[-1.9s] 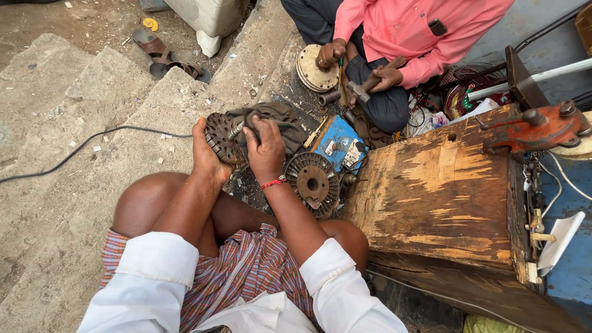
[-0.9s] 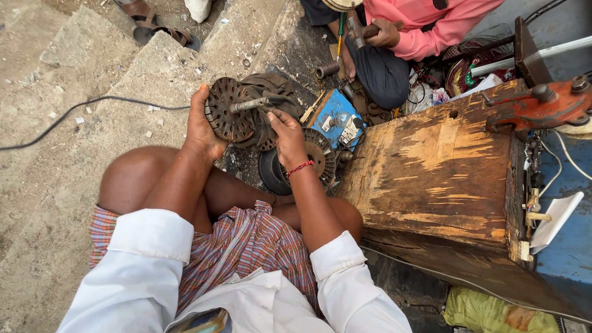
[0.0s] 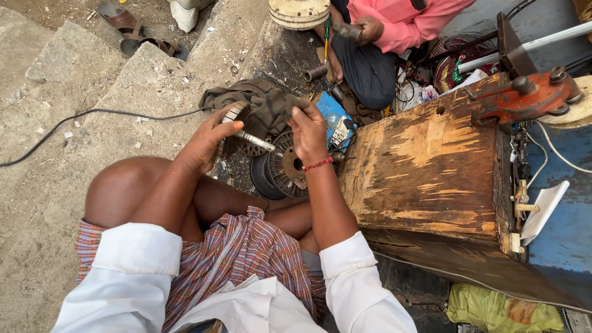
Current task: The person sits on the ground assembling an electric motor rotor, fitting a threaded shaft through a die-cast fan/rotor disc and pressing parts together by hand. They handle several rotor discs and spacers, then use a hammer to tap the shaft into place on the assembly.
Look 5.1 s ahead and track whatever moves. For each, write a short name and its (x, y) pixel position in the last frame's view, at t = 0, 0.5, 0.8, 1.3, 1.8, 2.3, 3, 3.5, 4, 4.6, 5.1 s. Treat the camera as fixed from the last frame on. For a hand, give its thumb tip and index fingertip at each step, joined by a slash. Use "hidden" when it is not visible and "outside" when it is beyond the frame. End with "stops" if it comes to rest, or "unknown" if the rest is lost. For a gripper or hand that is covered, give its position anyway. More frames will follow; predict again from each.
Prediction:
slotted metal rotor disc with shaft: (231, 125) (235, 127) (242, 132) (243, 132) (242, 155) (224, 154) (240, 156) (237, 155) (230, 152) (234, 144) (228, 154)
dark worn piece of sandpaper: (291, 105) (238, 116) (254, 109) (255, 111) (258, 139) (243, 127) (256, 134) (252, 139) (245, 140) (242, 132) (246, 135)
left hand: (237, 124)/(240, 106) (246, 140)/(241, 109) (249, 147)/(243, 116) (246, 152)/(246, 115) (239, 172)/(241, 139) (227, 172)/(225, 140) (238, 180)/(245, 144) (231, 179)/(238, 142) (224, 172)/(230, 136) (232, 150)/(229, 121) (223, 152)/(217, 139)
right hand: (291, 111)/(289, 104) (255, 125)/(248, 117) (264, 113)/(252, 104) (265, 116)/(257, 108) (265, 147)/(258, 135) (252, 150)/(252, 131) (263, 145)/(261, 129) (260, 149)/(253, 133) (253, 152)/(245, 132) (243, 140)/(239, 127) (247, 144)/(247, 132)

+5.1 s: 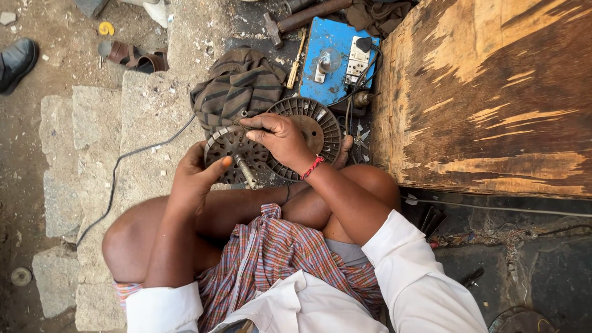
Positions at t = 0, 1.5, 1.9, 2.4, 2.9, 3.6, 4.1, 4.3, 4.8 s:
slotted metal rotor disc with shaft: (235, 155) (209, 134) (228, 123) (206, 147) (204, 147) (199, 147) (201, 148) (194, 152) (198, 148)
dark worn piece of sandpaper: (243, 128) hidden hidden (227, 141) (222, 150) (230, 130) (219, 130) (209, 162) (215, 148)
left hand: (225, 158)/(220, 143) (178, 139)/(189, 136) (210, 139)/(202, 121) (186, 147)/(202, 133) (184, 147)/(202, 133) (174, 149)/(196, 130) (181, 149)/(198, 137) stops
right hand: (249, 136)/(243, 123) (236, 152)/(231, 143) (242, 142)/(242, 135) (233, 148)/(224, 124) (227, 162)/(216, 152) (236, 137)/(232, 123) (221, 149)/(217, 140) (218, 170)/(209, 162) (221, 164)/(213, 156)

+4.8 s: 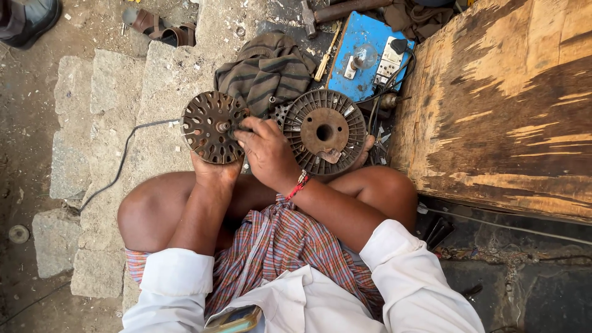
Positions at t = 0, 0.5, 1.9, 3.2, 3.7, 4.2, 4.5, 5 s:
slotted metal rotor disc with shaft: (216, 128) (216, 126) (223, 134) (234, 140) (234, 139) (236, 129) stops
dark worn piece of sandpaper: (237, 130) (228, 152) (243, 136) (244, 125) (270, 106) (233, 145) (229, 140) (235, 143)
left hand: (197, 125)/(217, 113) (195, 126)/(216, 113) (204, 128)/(226, 118) (214, 131)/(233, 124) (210, 127)/(232, 118) (214, 124)/(231, 118) (215, 125)/(234, 124) (215, 128)/(236, 122)
right hand: (241, 146)/(234, 136) (234, 160)/(228, 153) (248, 141)/(244, 135) (247, 126)/(246, 119) (270, 112)/(270, 106) (239, 147)/(239, 140) (235, 151)/(235, 144) (236, 155)/(233, 147)

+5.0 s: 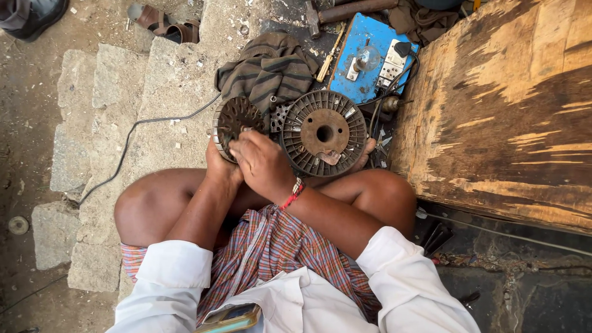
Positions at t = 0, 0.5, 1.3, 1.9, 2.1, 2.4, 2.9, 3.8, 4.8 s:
slotted metal rotor disc with shaft: (240, 128) (234, 127) (243, 142) (245, 146) (248, 146) (246, 149) (250, 145) (241, 140) (248, 132)
dark worn piece of sandpaper: (235, 142) (234, 152) (249, 131) (251, 127) (252, 125) (242, 124) (259, 110) (249, 126) (297, 89)
left hand: (216, 126)/(237, 120) (213, 127)/(234, 117) (230, 135)/(247, 134) (230, 135)/(248, 136) (236, 139)/(252, 141) (238, 137)/(253, 139) (236, 136)/(254, 135) (228, 132)/(244, 129) (227, 119)/(247, 114)
right hand: (235, 154)/(232, 145) (240, 157)/(238, 151) (248, 135)/(248, 130) (251, 153)/(247, 153) (254, 130)/(254, 125) (248, 128)/(245, 124) (259, 115)/(257, 111) (256, 127)/(253, 122) (292, 98)/(293, 85)

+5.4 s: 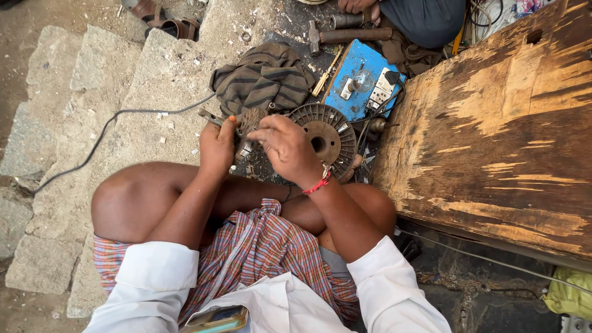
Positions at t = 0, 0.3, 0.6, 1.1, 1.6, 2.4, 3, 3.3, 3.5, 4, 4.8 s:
slotted metal rotor disc with shaft: (248, 137) (250, 141) (244, 142) (244, 140) (240, 141) (221, 123) (224, 124) (240, 140) (230, 144) (218, 132) (208, 115)
dark worn piece of sandpaper: (253, 131) (253, 126) (244, 137) (255, 124) (236, 133) (225, 154) (272, 128) (268, 111) (246, 117) (250, 117) hidden
left hand: (231, 118)/(237, 129) (232, 122)/(235, 132) (228, 123)/(233, 135) (228, 122)/(235, 129) (225, 120)/(232, 131) (209, 118)/(224, 112) (207, 114)/(221, 112) (224, 121)/(238, 121) (219, 122)/(228, 122) (198, 117)/(212, 114) (176, 106)/(206, 93)
right hand: (263, 141)/(253, 135) (264, 132)/(253, 127) (257, 147)/(247, 142) (261, 137)/(255, 120) (249, 143)/(239, 133) (235, 166)/(224, 158) (269, 130)/(265, 126) (271, 120)/(270, 112) (263, 128)/(250, 117) (250, 125)/(242, 110) (289, 53)/(283, 38)

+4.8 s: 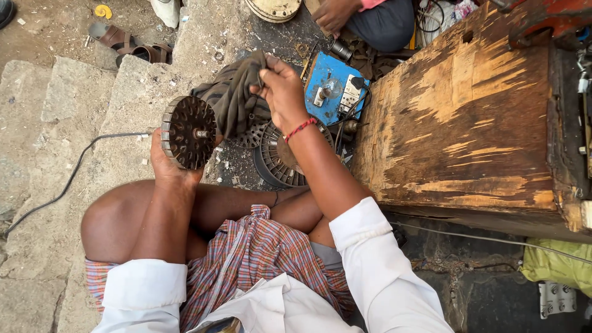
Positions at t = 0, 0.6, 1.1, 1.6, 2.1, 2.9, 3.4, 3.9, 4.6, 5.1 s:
slotted metal rotor disc with shaft: (190, 133) (195, 127) (219, 127) (281, 130) (263, 127) (286, 137) (307, 136) stops
dark striped rag: (233, 91) (244, 83) stops
left hand: (157, 127)/(185, 111) (170, 118)/(187, 108) (200, 116)/(214, 112) (287, 128)/(277, 124) (242, 144)/(219, 128) (237, 154)/(226, 141) (258, 153)/(252, 148) (269, 158)/(267, 154) (267, 158)/(266, 156) (295, 175)/(300, 165)
right hand: (262, 67)/(255, 55) (287, 57)/(289, 40) (328, 113)/(325, 106) (319, 107)/(315, 100) (328, 104)/(324, 95) (287, 134)/(293, 119) (322, 127)/(320, 123) (307, 137)/(308, 125) (314, 171)/(317, 168) (318, 174)/(317, 172)

